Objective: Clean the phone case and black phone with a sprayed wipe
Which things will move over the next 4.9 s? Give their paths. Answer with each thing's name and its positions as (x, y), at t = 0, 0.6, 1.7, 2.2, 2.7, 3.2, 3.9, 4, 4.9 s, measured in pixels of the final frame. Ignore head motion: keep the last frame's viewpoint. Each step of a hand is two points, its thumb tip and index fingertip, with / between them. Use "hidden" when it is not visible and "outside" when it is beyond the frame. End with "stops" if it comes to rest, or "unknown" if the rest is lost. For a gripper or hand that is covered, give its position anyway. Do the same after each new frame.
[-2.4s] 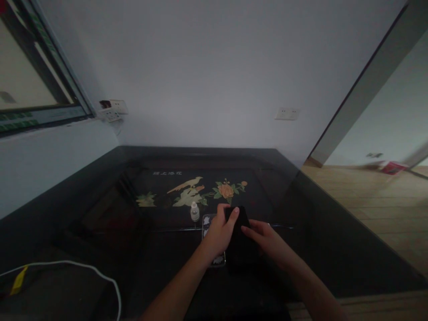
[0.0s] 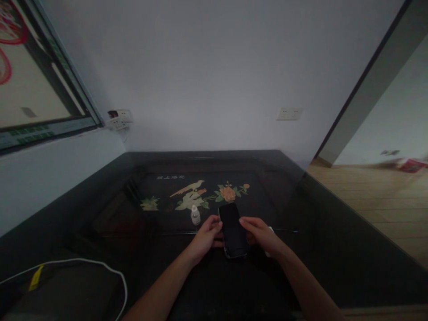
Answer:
black phone: (233, 230) (232, 231) (227, 235) (234, 246) (235, 250) (236, 232) (230, 221) stops
left hand: (225, 222)/(222, 224) (224, 221)/(221, 224) (217, 213)/(220, 218) (225, 219)/(226, 224) (227, 221)/(228, 228) (232, 232)/(230, 234) (229, 231)/(227, 226) (229, 230)/(226, 227) (223, 221)/(223, 228)
right hand: (239, 220)/(234, 225) (237, 223)/(236, 232) (234, 227)/(241, 232) (235, 216)/(230, 221) (235, 220)/(231, 227) (243, 209)/(239, 212) (236, 236)/(231, 221) (237, 236)/(230, 222) (237, 240)/(230, 228)

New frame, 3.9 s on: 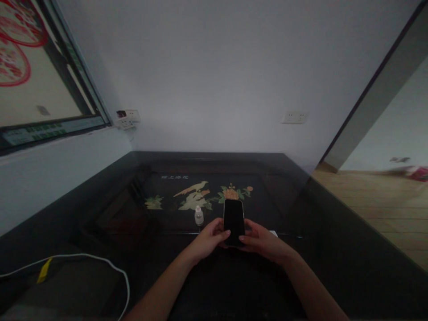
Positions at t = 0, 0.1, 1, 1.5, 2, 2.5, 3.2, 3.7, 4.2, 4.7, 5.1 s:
black phone: (234, 223) (234, 223) (232, 224) (234, 224) (233, 226) (233, 224) (230, 237) (232, 240) (232, 240) (232, 240) (233, 243)
left hand: (233, 232)/(230, 228) (233, 232)/(230, 229) (228, 222)/(226, 229) (230, 224)/(227, 231) (232, 244)/(227, 236) (233, 246)/(228, 234) (222, 220)/(221, 216) (224, 223)/(224, 217) (225, 224)/(224, 214) (228, 228)/(224, 217) (228, 228)/(223, 219)
right hand: (241, 238)/(235, 223) (241, 238)/(234, 224) (241, 242)/(234, 230) (239, 244)/(235, 236) (239, 245)/(234, 236) (239, 245)/(234, 234) (241, 260)/(232, 244) (240, 228)/(236, 217) (238, 228)/(237, 215) (240, 224)/(235, 216) (244, 224)/(234, 217)

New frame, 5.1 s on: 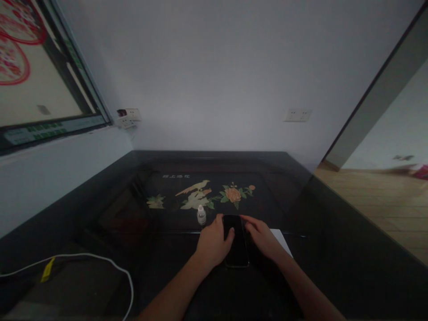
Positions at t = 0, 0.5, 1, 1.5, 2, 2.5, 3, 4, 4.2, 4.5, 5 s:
black phone: (236, 242) (236, 242) (236, 242) (236, 242) (237, 245) (240, 247) stops
left hand: (231, 228)/(225, 218) (231, 227)/(225, 221) (230, 226)/(223, 221) (224, 225)/(221, 221) (241, 230)/(223, 219) (243, 229)/(228, 220) stops
right hand: (247, 224)/(237, 216) (247, 226)/(237, 217) (246, 226)/(239, 218) (253, 211)/(249, 212) (251, 214)/(248, 215) (249, 216)/(245, 218) stops

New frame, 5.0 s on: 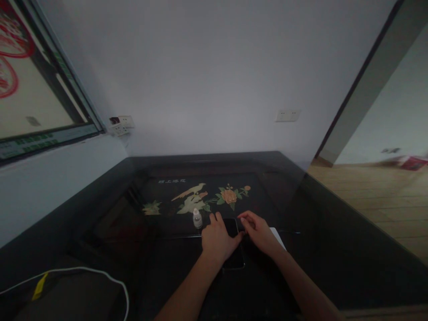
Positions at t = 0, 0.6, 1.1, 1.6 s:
right hand: (241, 219)/(238, 221) (241, 219)/(238, 221) (241, 219)/(239, 222) (239, 219)/(233, 228)

